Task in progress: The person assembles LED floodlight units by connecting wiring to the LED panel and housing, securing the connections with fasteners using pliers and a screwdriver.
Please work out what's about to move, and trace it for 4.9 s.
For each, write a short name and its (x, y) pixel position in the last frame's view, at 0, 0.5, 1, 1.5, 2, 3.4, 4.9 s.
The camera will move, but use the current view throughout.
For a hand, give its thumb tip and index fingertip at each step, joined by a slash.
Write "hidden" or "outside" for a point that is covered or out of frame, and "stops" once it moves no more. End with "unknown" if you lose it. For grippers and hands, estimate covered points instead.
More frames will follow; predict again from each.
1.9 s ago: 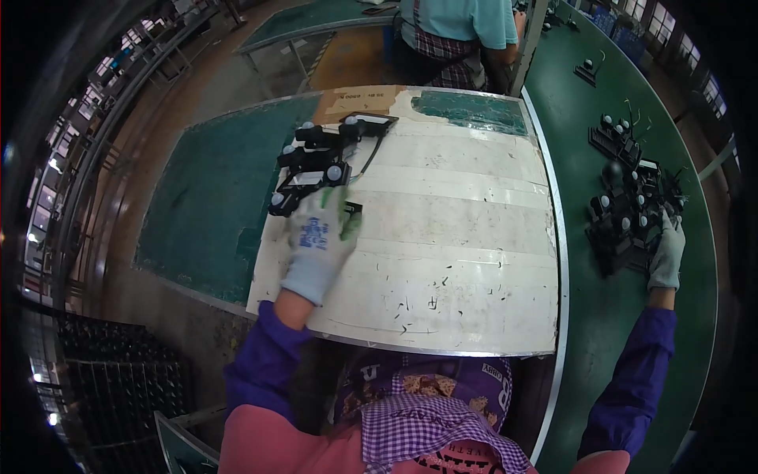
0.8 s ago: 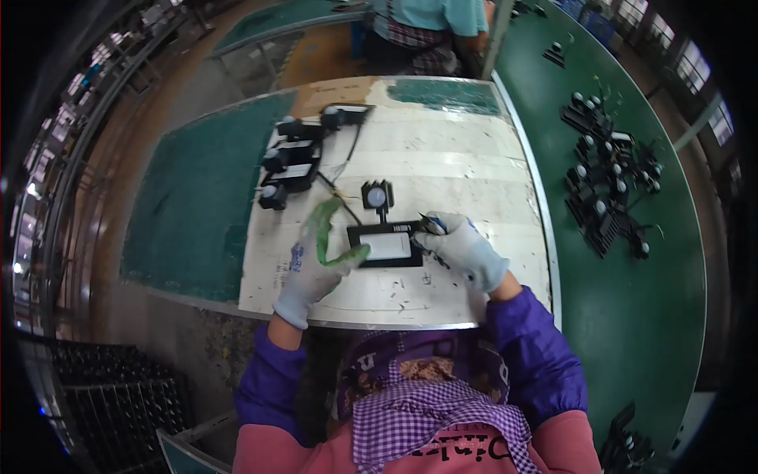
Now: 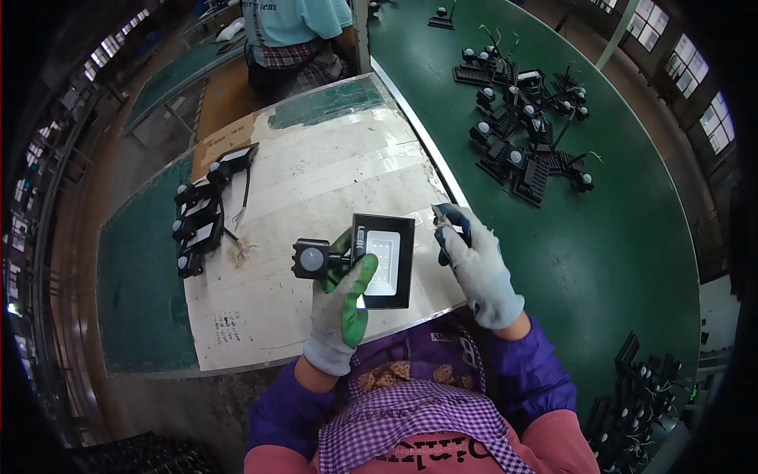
black LED floodlight with sensor: (370, 261) (370, 254) (385, 259) (391, 273) (384, 287) (379, 283) (373, 279)
small blue utility knife: (444, 225) (419, 253) (424, 237) (428, 271) (427, 282) (449, 249) (396, 250)
left hand: (375, 281)/(367, 240) (379, 271)/(359, 235) (397, 276)/(360, 241) (401, 285)/(373, 254) (385, 286)/(383, 269) (374, 303)/(382, 283) (374, 271)/(368, 248)
right hand: (440, 229)/(439, 216) (415, 269)/(424, 237) (416, 254)/(426, 230) (421, 279)/(429, 260) (426, 291)/(429, 275) (438, 255)/(436, 245) (388, 258)/(391, 235)

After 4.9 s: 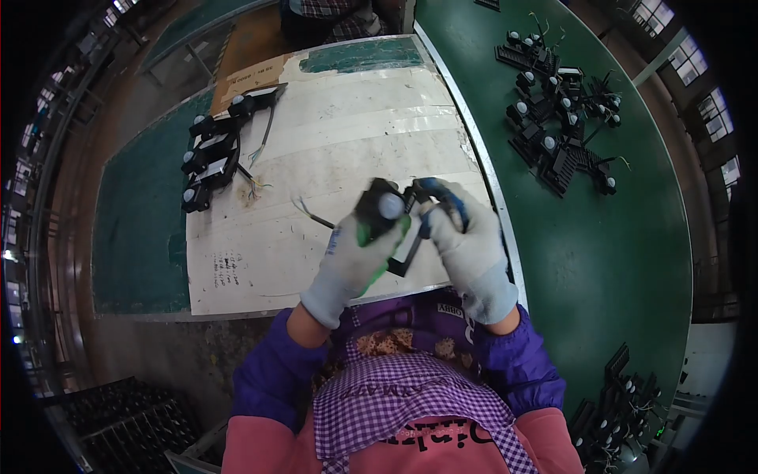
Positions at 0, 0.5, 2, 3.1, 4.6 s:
black LED floodlight with sensor: (400, 231) (448, 239) (465, 249) (463, 249) (442, 227)
small blue utility knife: (431, 204) (503, 221) (509, 250) (538, 265) hidden
left hand: (403, 223)/(398, 199) (434, 310)/(437, 261) (468, 274)/(453, 197) (469, 271)/(470, 210) (465, 226)/(466, 201)
right hand: (424, 211)/(426, 188) (506, 212)/(484, 211) (512, 257)/(509, 245) (522, 254)/(523, 236) (531, 253)/(532, 244)

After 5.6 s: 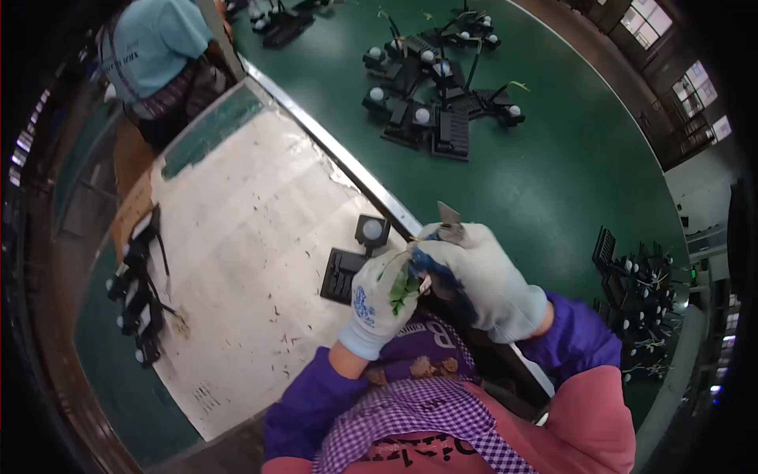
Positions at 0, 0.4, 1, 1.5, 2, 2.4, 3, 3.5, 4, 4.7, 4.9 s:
black LED floodlight with sensor: (351, 273) (356, 271) (358, 275) (366, 275) (410, 115) (398, 97) stops
black LED floodlight with sensor: (143, 231) (143, 231) (143, 231) (143, 231) (143, 231) (146, 232) (201, 227) (271, 242) (300, 227) (303, 268) (304, 269)
small blue utility knife: (451, 224) (448, 236) (429, 240) (430, 209) (440, 14) (448, 15) (261, 218) (310, 236) (369, 243) (372, 229) (377, 232)
left hand: (414, 282)/(405, 252) (411, 267)/(410, 245) (428, 292)/(418, 257) (426, 282)/(415, 244) (323, 286)/(307, 265) (131, 234)/(113, 238) (170, 250)/(163, 240) (236, 256)/(221, 237) (288, 274)/(300, 249) (326, 315)/(317, 305) (350, 296)/(296, 240)
right hand: (413, 254)/(406, 256) (416, 251)/(404, 244) (409, 254)/(416, 272) (406, 228)/(412, 253) (427, 14)/(418, 22) (436, 15)/(432, 11) (254, 221)/(251, 219) (307, 232)/(298, 227) (368, 252)/(351, 233) (365, 243)/(360, 258) (368, 246)/(364, 258)

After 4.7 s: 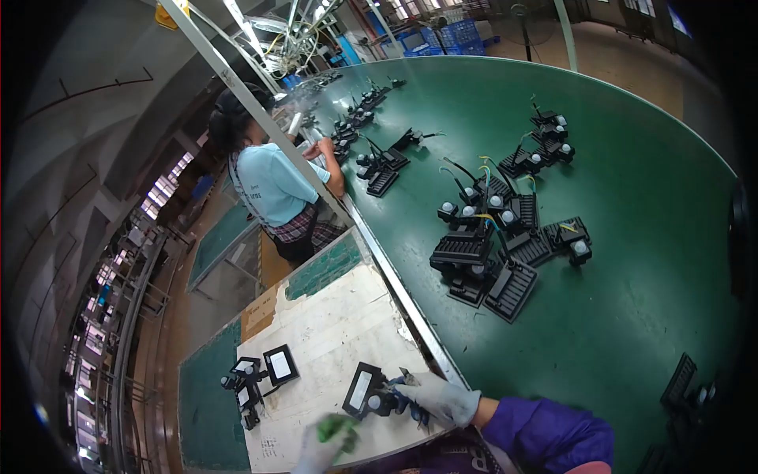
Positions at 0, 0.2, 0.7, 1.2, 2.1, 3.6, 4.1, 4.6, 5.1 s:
black LED floodlight with sensor: (366, 392) (367, 393) (373, 391) (355, 381) (360, 413) (379, 405) (382, 433) (380, 412) (374, 398)
small blue utility knife: (406, 380) (409, 383) (411, 380) (414, 364) (362, 418) (372, 429) (384, 418) (366, 379) (364, 410)
left hand: (352, 428)/(353, 420) (378, 422)/(348, 377) (385, 405)/(368, 360) (354, 383)/(344, 363) (346, 436)/(336, 417) (359, 432)/(341, 399) (326, 456)/(301, 422) (348, 441)/(349, 424) (347, 424)/(345, 402)
right hand: (395, 390)/(392, 398) (395, 393)/(393, 400) (398, 389)/(395, 396) (421, 352)/(405, 368) (352, 429)/(350, 401) (352, 435)/(363, 413) (365, 432)/(373, 420) (353, 384)/(362, 375) (359, 420)/(364, 403)

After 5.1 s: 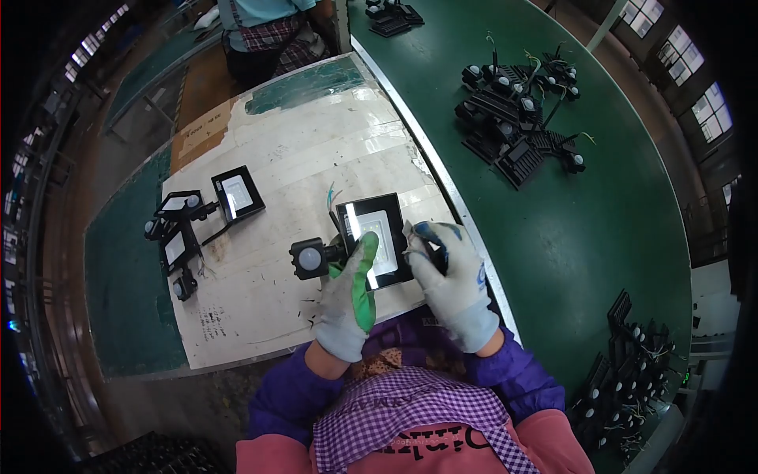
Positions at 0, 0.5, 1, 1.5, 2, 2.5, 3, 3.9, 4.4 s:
black LED floodlight with sensor: (368, 242) (367, 240) (375, 245) (383, 255) (380, 269) (376, 266) (373, 264) (380, 276) (381, 275)
small blue utility knife: (422, 241) (407, 242) (407, 237) (416, 233) (409, 250) (407, 250) (435, 222) (435, 221) (449, 228)
left hand: (365, 269)/(372, 234) (374, 257)/(372, 235) (379, 268)/(383, 246) (389, 268)/(381, 248) (380, 281)/(385, 268) (378, 277)/(374, 255) (368, 278)/(366, 254) (372, 285)/(379, 267) (380, 291)/(379, 270)
right hand: (415, 255)/(420, 230) (398, 256)/(409, 229) (399, 241)/(407, 225) (413, 242)/(419, 227) (410, 266)/(408, 245) (404, 257)/(407, 242) (417, 238)/(418, 221) (413, 228)/(405, 230) (417, 246)/(411, 233)

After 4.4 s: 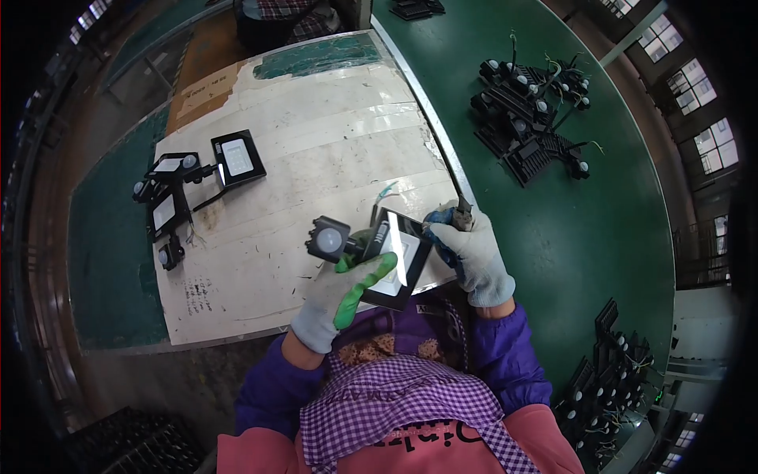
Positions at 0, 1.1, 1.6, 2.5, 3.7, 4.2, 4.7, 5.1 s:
black LED floodlight with sensor: (388, 256) (389, 236) (376, 241) (359, 250) (364, 224) (368, 251) stops
small blue utility knife: (463, 214) (469, 236) (475, 241) (449, 216) (452, 195) (374, 211) (405, 223) (391, 242)
left hand: (388, 272)/(387, 251) (385, 248)/(371, 210) (370, 252)/(348, 206) (353, 259)/(329, 208) (364, 254)/(374, 203) (374, 280)/(356, 223) stops
right hand: (430, 229)/(422, 215) (436, 237)/(434, 237) (450, 236)/(442, 233) (410, 241)/(437, 190) (440, 186)/(433, 184) (388, 239)/(376, 224) (404, 228)/(408, 221) (401, 238)/(401, 232)

